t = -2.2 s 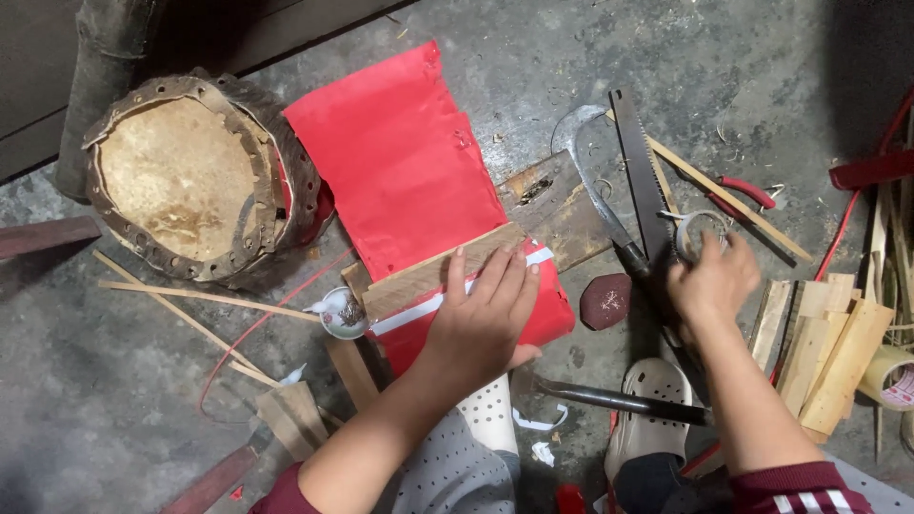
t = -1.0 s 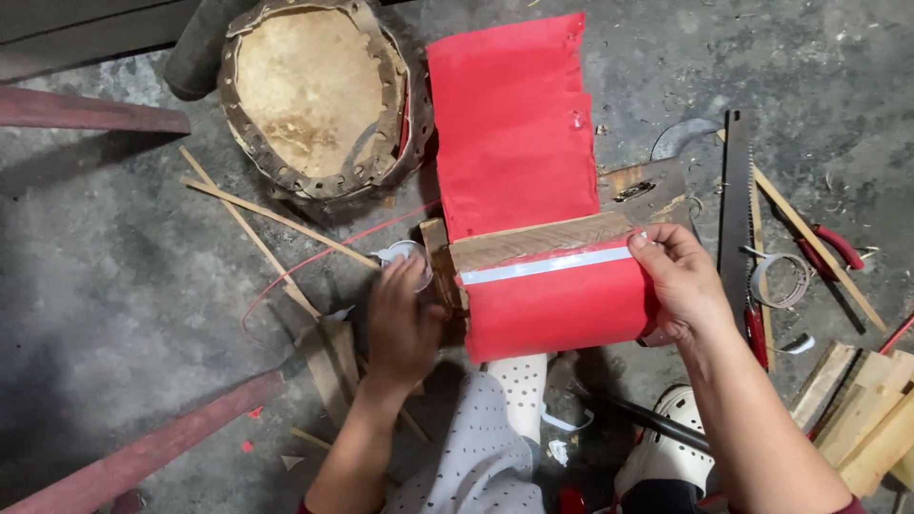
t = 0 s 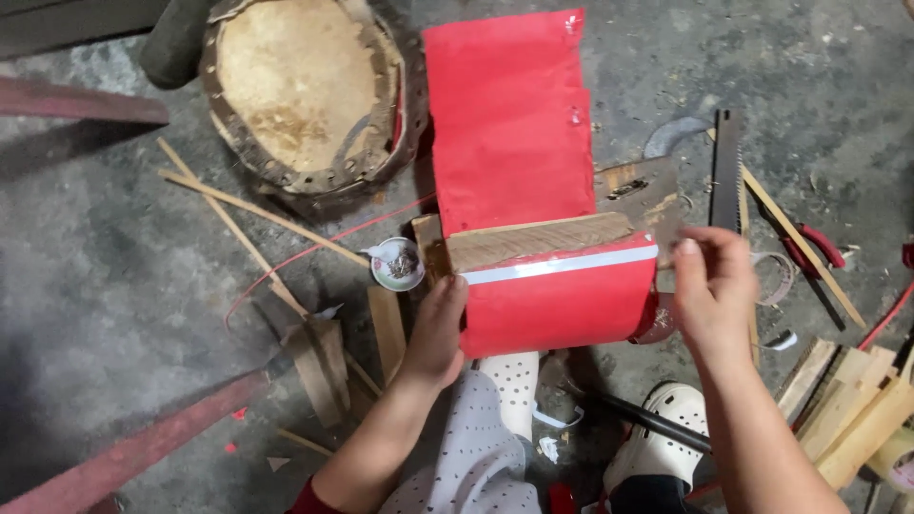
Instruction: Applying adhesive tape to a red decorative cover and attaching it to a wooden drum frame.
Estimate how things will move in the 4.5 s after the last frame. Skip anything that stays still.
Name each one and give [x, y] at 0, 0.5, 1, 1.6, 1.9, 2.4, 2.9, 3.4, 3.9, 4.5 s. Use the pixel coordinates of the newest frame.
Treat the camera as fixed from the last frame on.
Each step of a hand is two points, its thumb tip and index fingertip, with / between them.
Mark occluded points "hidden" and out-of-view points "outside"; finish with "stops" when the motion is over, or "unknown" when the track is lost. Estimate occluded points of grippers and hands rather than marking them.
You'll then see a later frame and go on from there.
white tape backing strip: [560, 264] [567, 269] [571, 269] [568, 269] [572, 267] [563, 269] [574, 269] [573, 267] [592, 265] [644, 240]
left hand: [461, 274]/[491, 265] [457, 275]/[475, 291] [464, 285]/[485, 291] [464, 286]/[476, 291] [463, 287]/[470, 297] [459, 281]/[464, 296] [458, 282]/[468, 290] [463, 275]/[478, 282] [465, 271]/[479, 284] [460, 278]/[487, 292]
right hand: [688, 246]/[691, 232] [483, 292]/[480, 286] [481, 285]/[484, 286] [486, 288]/[491, 278] [481, 286]/[486, 283] [479, 299]/[478, 291] [473, 288]/[480, 281] [475, 293]/[479, 277] [503, 271]/[501, 271] [713, 209]/[705, 213]

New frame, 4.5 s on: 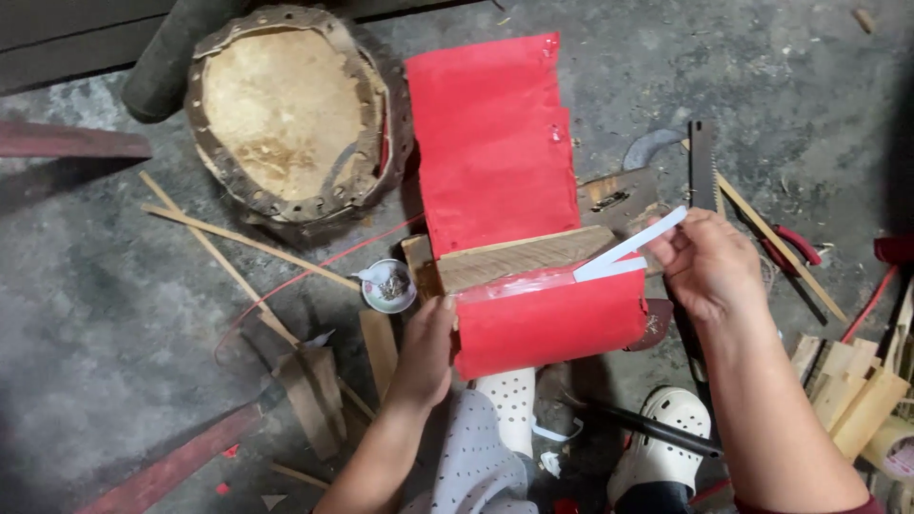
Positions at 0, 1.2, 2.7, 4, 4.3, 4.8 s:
red decorative cover: [507, 207] [511, 203] [510, 205] [512, 199] [518, 194] [544, 288]
white tape backing strip: [626, 248] [669, 252] hidden hidden hidden hidden
left hand: [449, 296]/[477, 309] [445, 300]/[467, 287] [444, 303]/[465, 308] [469, 317]/[471, 305] [467, 310]/[478, 299] [464, 298]/[480, 277]
right hand: [689, 215]/[682, 219] [694, 258]/[694, 251] [607, 265]/[610, 247] [534, 95]/[554, 63] [578, 81]/[572, 83] [643, 204]/[632, 203]

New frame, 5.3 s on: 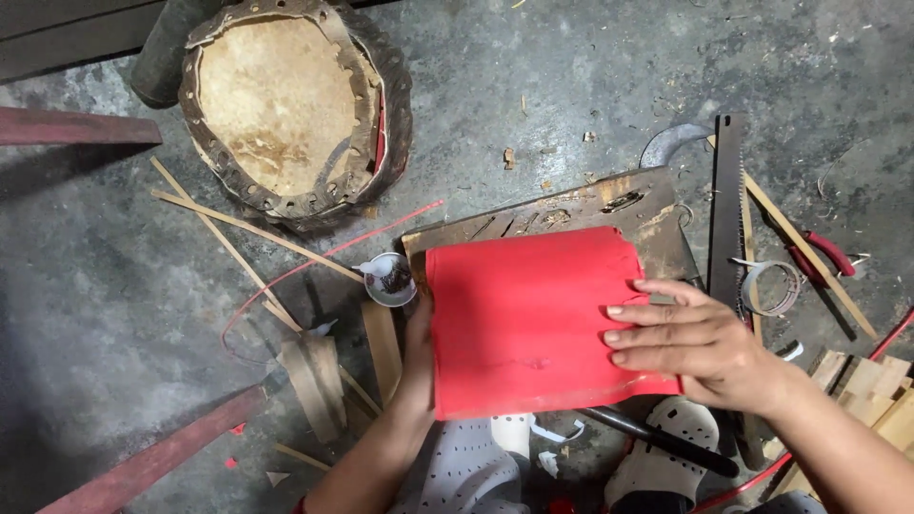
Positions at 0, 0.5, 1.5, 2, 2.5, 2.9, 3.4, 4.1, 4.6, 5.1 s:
red decorative cover: [540, 323] [538, 320] [536, 309] [536, 305] [530, 307] [531, 308] [540, 298] [523, 295] [516, 293] [515, 293]
left hand: [430, 290]/[462, 297] [456, 303]/[460, 280] [474, 309]/[464, 276] [475, 305]/[466, 283] [482, 306]/[471, 284] [476, 302]/[468, 282] [493, 367]/[470, 310] [470, 328]/[471, 326] [458, 299]/[466, 306] [434, 291]/[454, 303]
right hand: [644, 365]/[617, 365] [642, 380]/[606, 367] [648, 385]/[619, 382] [474, 330]/[479, 250] [550, 253]/[580, 193] [525, 308]/[551, 234] [644, 277]/[648, 260] [594, 279]/[592, 279] [527, 351]/[545, 290] [540, 335]/[514, 327]

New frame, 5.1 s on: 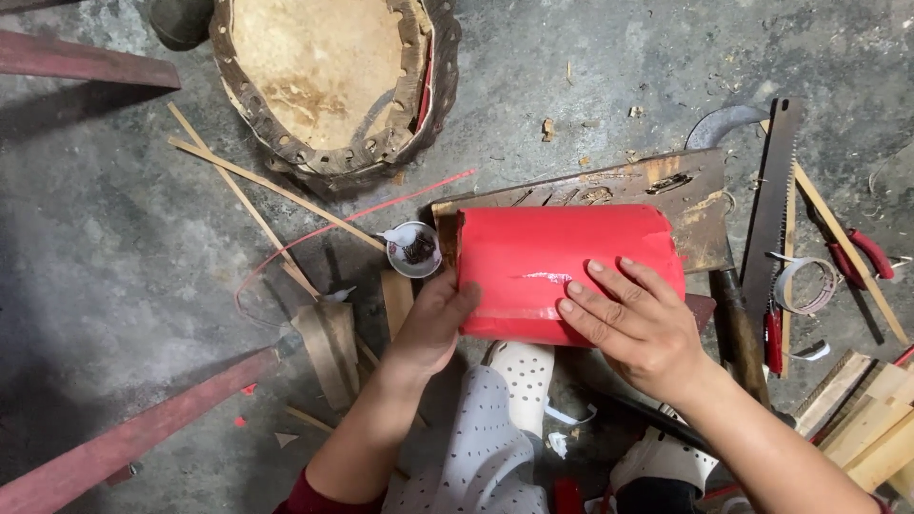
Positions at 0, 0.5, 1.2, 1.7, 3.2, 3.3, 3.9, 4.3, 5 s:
roll of double-sided tape: [805, 286] [805, 286] [805, 286] [805, 286] [810, 288] [804, 287] [795, 289] [793, 326] [678, 411]
left hand: [483, 267]/[499, 280] [503, 290]/[505, 269] [505, 301]/[509, 267] [494, 307]/[491, 271] [486, 310]/[488, 271] [483, 311]/[483, 270] [485, 310]/[487, 275] [490, 301]/[482, 265] [498, 297]/[503, 264]
right hand: [589, 320]/[561, 310] [595, 340]/[575, 319] [613, 354]/[596, 326] [874, 276]/[867, 271] [803, 285]/[802, 276] [801, 276]/[797, 270] [803, 269]/[792, 257] [827, 313]/[842, 305] [645, 413]/[636, 397]

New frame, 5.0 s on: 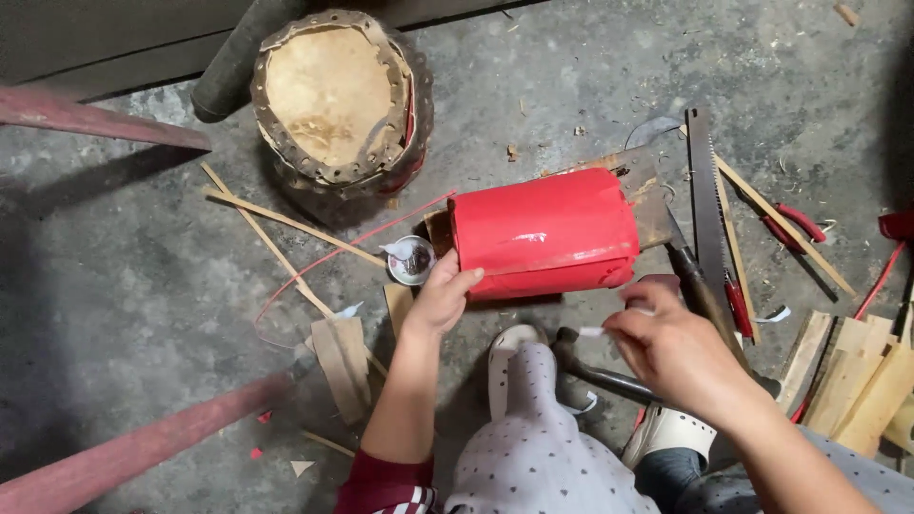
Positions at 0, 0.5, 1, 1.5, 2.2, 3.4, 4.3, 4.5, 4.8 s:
roll of double-sided tape: [640, 331] [557, 338] [542, 311] [538, 318] [572, 333] [592, 328] [585, 340] [584, 343] [581, 348]
left hand: [484, 270]/[485, 242] [479, 267]/[455, 254] [470, 276]/[457, 264] [471, 271]/[454, 260] [470, 267]/[452, 260] [468, 275]/[479, 267] [476, 267]/[477, 261] [477, 271]/[477, 262] [472, 272]/[485, 261]
right hand: [615, 339]/[606, 329] [514, 305]/[518, 311] [486, 274]/[495, 279] [491, 282]/[492, 282] [542, 296]/[542, 312] [540, 291]/[545, 310] [485, 401]/[508, 399] [503, 377]/[525, 375] [572, 346]/[601, 354]

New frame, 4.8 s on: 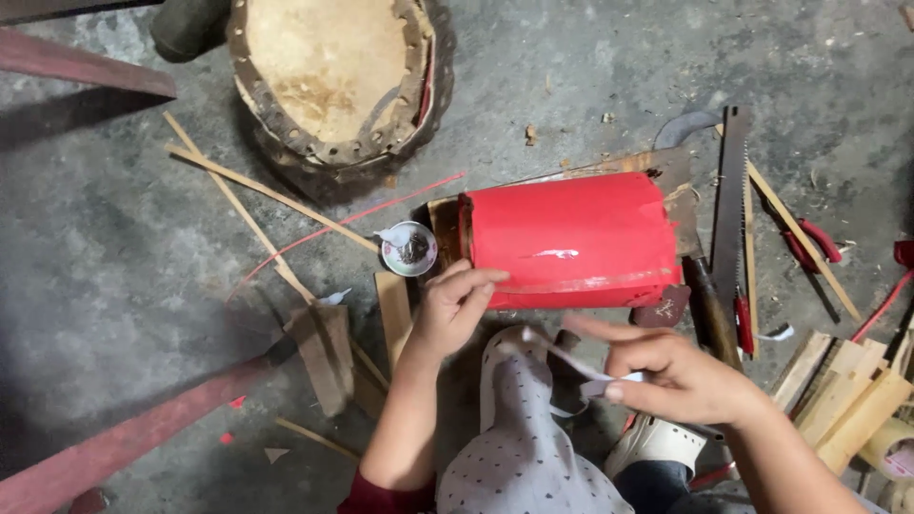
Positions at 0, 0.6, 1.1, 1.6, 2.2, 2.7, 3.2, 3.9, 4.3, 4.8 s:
roll of double-sided tape: [611, 388] [622, 393] [631, 397] [581, 331] [577, 330] [575, 329] [574, 327] [574, 320] stops
left hand: [488, 284]/[503, 273] [513, 281]/[510, 276] [501, 288]/[518, 272] [502, 290]/[502, 287] [512, 321]/[495, 289] [480, 284]/[478, 284] [497, 310]/[485, 292] [486, 292]/[482, 293] [486, 294]/[479, 294] [487, 292]/[476, 284]
right hand: [604, 391]/[634, 400] [611, 362]/[638, 365] [647, 388]/[664, 391] [572, 309]/[589, 324] [574, 312]/[593, 327] [572, 311]/[587, 329] [567, 309]/[583, 326] [561, 298]/[576, 318] [558, 304]/[572, 321] [556, 305]/[572, 319]

